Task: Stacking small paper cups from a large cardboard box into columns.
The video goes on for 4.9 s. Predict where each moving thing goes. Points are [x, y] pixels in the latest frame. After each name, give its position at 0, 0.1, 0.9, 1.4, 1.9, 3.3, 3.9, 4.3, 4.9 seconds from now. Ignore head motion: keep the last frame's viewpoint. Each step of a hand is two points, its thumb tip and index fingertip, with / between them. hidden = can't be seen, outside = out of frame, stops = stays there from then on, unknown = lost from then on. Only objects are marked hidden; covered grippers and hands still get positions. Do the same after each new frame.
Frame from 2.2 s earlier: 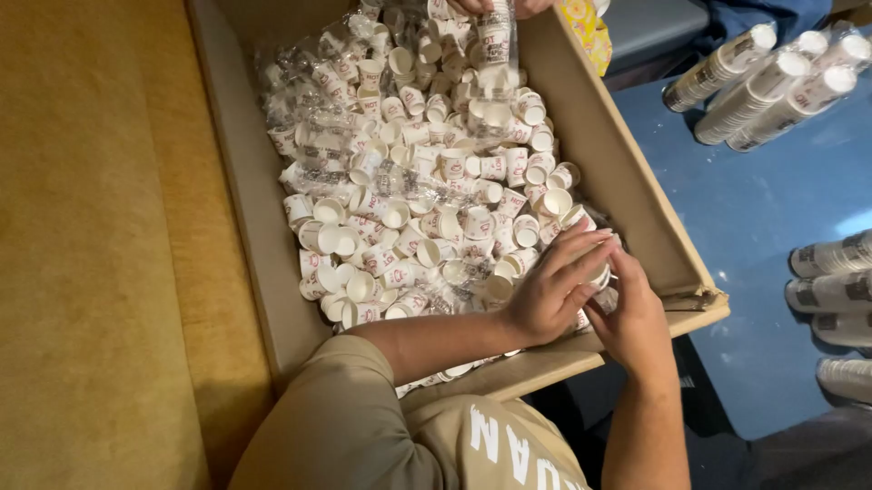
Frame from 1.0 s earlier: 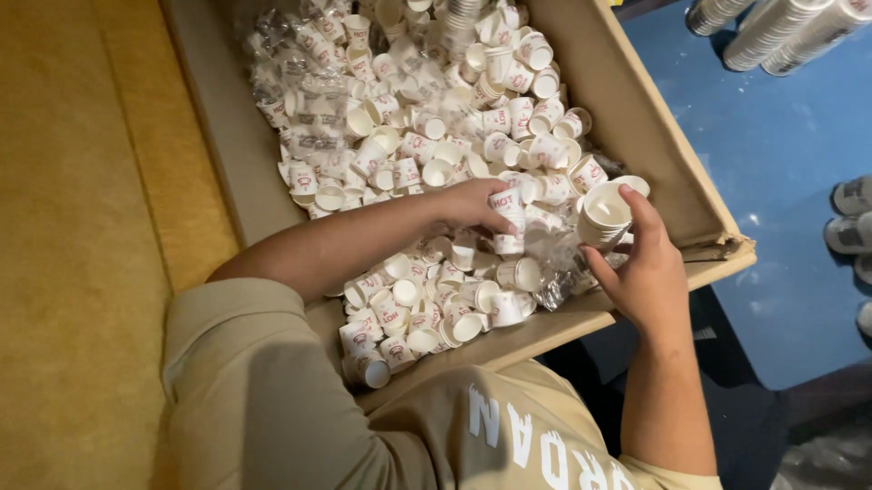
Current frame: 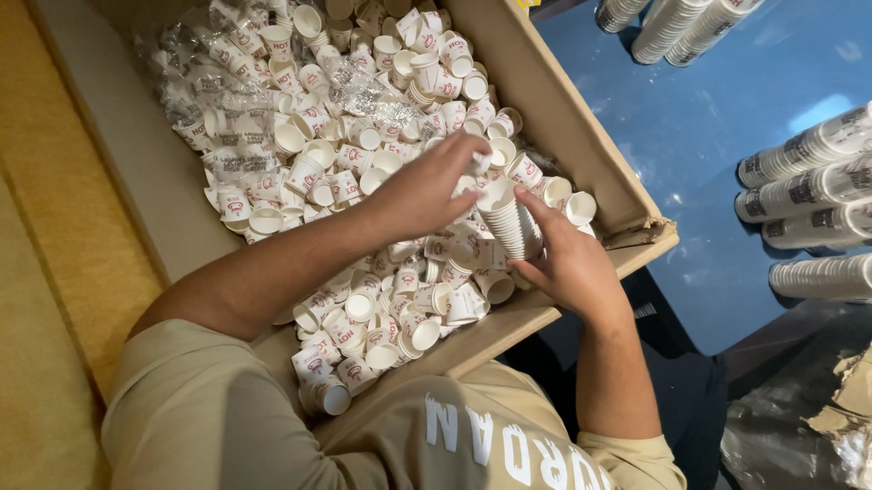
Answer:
left hand: [482, 198]/[486, 157] [472, 173]/[481, 121] [413, 238]/[422, 197] [489, 188]/[482, 183] [477, 183]/[466, 174] [496, 211]/[525, 178] [495, 203]/[489, 202] [493, 212]/[485, 200] [462, 149]/[445, 146]
right hand: [514, 268]/[519, 188] [511, 269]/[517, 190] [511, 266]/[542, 175] [508, 282]/[517, 187] [517, 268]/[554, 177] [510, 273]/[535, 175] [512, 275]/[531, 186] [507, 274]/[522, 188] [511, 264]/[566, 172]

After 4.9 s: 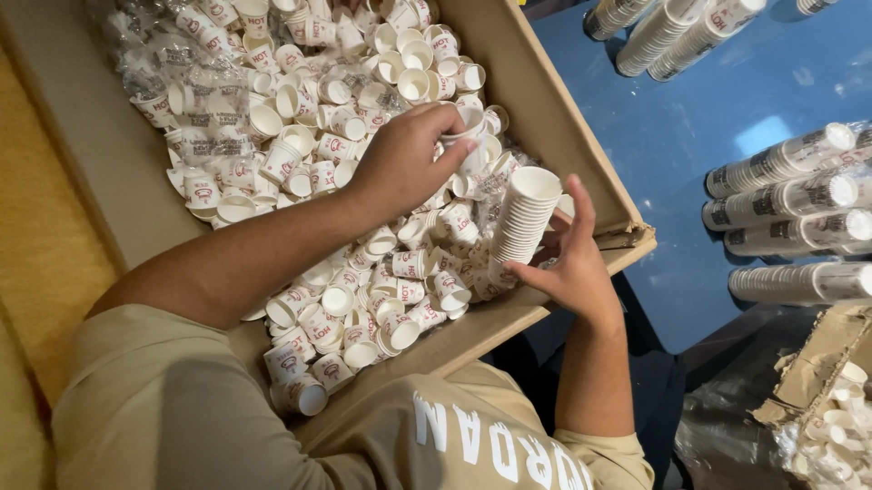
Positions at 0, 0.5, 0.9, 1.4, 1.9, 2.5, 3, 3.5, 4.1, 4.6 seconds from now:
tall stack of white paper cups: [523, 222] [565, 200] [503, 233] [619, 204] [721, 248] [692, 267] [675, 272] [614, 246] [607, 212] [577, 228]
clear plastic sleeve: hidden hidden hidden [519, 212] [526, 209] [580, 278] [592, 266] [584, 255] [578, 254] [556, 266]
small white paper cup: [465, 136] [466, 191] [487, 164] hidden hidden hidden hidden hidden hidden hidden
left hand: [471, 144]/[452, 139] [472, 184]/[445, 177] [491, 162]/[484, 160] [492, 181]/[483, 158] [517, 186]/[516, 182] [581, 311]/[568, 277] [602, 293]/[593, 266] [615, 293]/[616, 235] [591, 286]/[594, 227] [588, 276]/[587, 202]
right hand: [508, 266]/[573, 176] [532, 241]/[628, 171] [503, 279]/[525, 186] [585, 226]/[721, 206] [685, 258]/[840, 287] [683, 292]/[796, 278] [630, 293]/[786, 301] [579, 281]/[680, 251] [625, 255]/[707, 239] [612, 261]/[641, 224]

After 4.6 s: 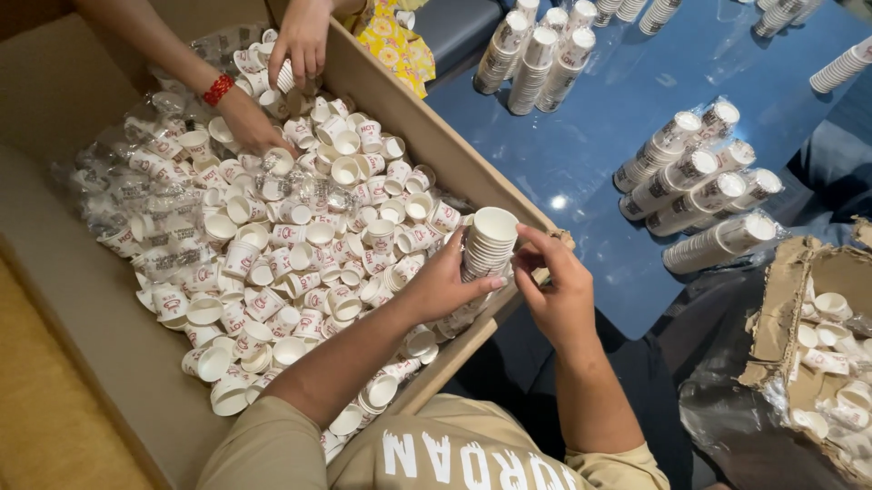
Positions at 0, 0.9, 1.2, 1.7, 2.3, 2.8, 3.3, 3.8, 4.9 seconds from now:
tall stack of white paper cups: [488, 246] [522, 236] [497, 258] [463, 301] [457, 290] [519, 273] [693, 201] [654, 188] [654, 188]
clear plastic sleeve: [477, 283] [521, 231] [498, 249] [465, 290] [456, 287] [516, 274] [691, 202] [654, 188] [654, 188]
left hand: [502, 284]/[487, 222] [441, 253]/[431, 224] [503, 291]/[487, 246] [452, 258]/[448, 249] [434, 224]/[433, 211] [438, 242]/[444, 227] [480, 288]/[475, 257] [488, 309]/[496, 290] [478, 269]/[474, 248]
right hand: [517, 265]/[523, 228] [528, 206]/[532, 201] [529, 224]/[530, 217] [501, 259]/[499, 235] [461, 228]/[455, 217] [484, 281]/[503, 235] [637, 219]/[678, 224] [641, 252]/[732, 252] [692, 238]/[757, 238]

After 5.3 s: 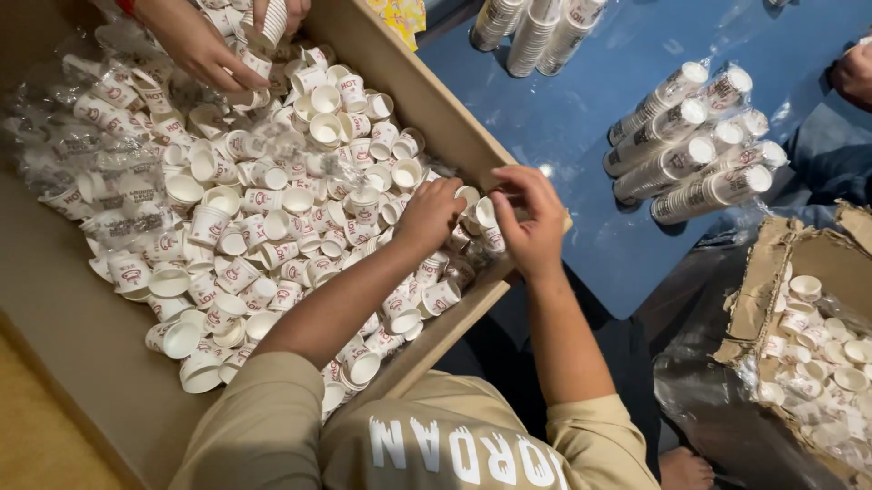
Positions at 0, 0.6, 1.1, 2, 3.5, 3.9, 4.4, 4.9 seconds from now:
tall stack of white paper cups: [490, 225] [517, 166] [518, 168] [462, 207] [461, 203] [455, 206] [454, 207] [458, 196]
left hand: [460, 203]/[462, 189] [466, 212]/[475, 199] [456, 217]/[476, 185] [457, 214]/[450, 155] [379, 244]/[383, 228] [414, 204]/[394, 164] [437, 208]/[432, 163] [418, 261]/[410, 220]
right hand: [503, 192]/[506, 173] [504, 192]/[551, 137] [504, 192]/[542, 135] [464, 224]/[453, 180] [460, 226]/[461, 177] [457, 236]/[462, 172] [456, 244]/[452, 175] [457, 233]/[467, 168]

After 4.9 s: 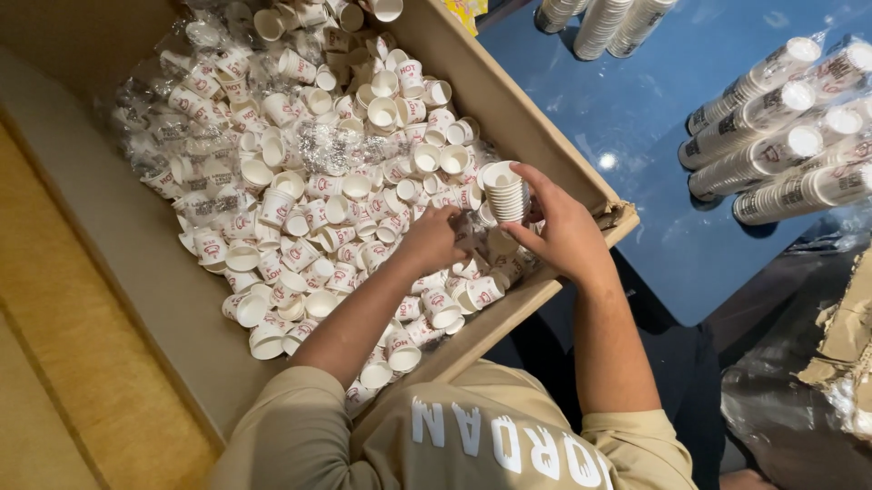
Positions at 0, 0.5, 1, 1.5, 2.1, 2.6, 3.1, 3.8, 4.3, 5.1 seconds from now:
tall stack of white paper cups: [505, 195] [507, 194] [506, 192] [506, 193] [502, 224] [498, 194] [501, 203] [497, 216] [501, 206] [503, 203]
left hand: [463, 259]/[457, 218] [455, 243]/[459, 233] [448, 258]/[442, 252] [450, 239]/[462, 224] [448, 209]/[469, 196] [442, 222]/[447, 200] [444, 180]/[433, 170] [443, 166]/[434, 172] [453, 269]/[460, 247] [424, 237]/[407, 226]
right hand: [503, 232]/[516, 166] [504, 230]/[519, 164] [503, 229]/[520, 162] [502, 229]/[519, 162] [516, 244]/[503, 195] [514, 231]/[513, 185] [521, 241]/[520, 197] [517, 263]/[496, 185] [510, 252]/[514, 168] [516, 248]/[516, 165]

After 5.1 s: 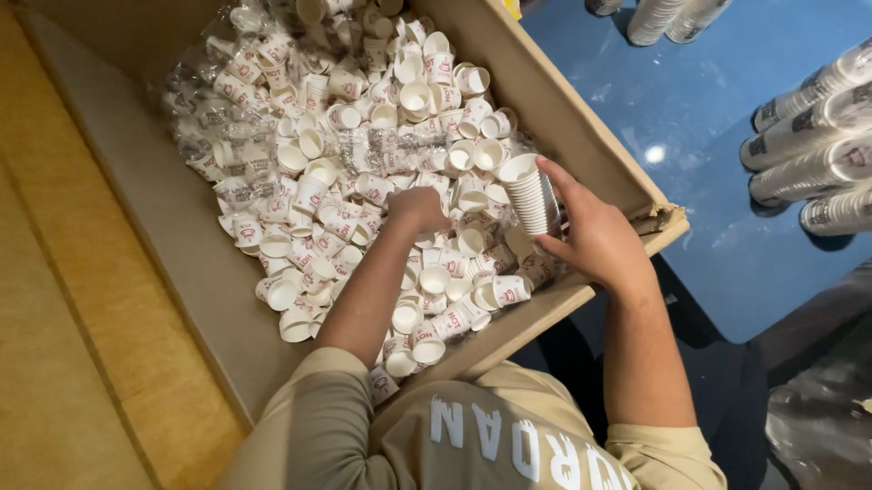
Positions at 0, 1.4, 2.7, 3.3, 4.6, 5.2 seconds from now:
tall stack of white paper cups: [527, 196] [593, 163] [520, 221] [531, 203] [618, 150] [618, 177]
clear plastic sleeve: hidden hidden hidden [477, 226] [501, 222] [485, 202]
left hand: [448, 228]/[431, 217] [480, 218]/[492, 205] [510, 218]/[494, 212] [461, 195]/[440, 161] [497, 206]/[504, 195] [440, 179]/[430, 157]
right hand: [538, 243]/[542, 157] [556, 214]/[658, 147] [535, 273]/[523, 175] [537, 240]/[547, 162] [578, 188]/[707, 129] [608, 211]/[683, 119]

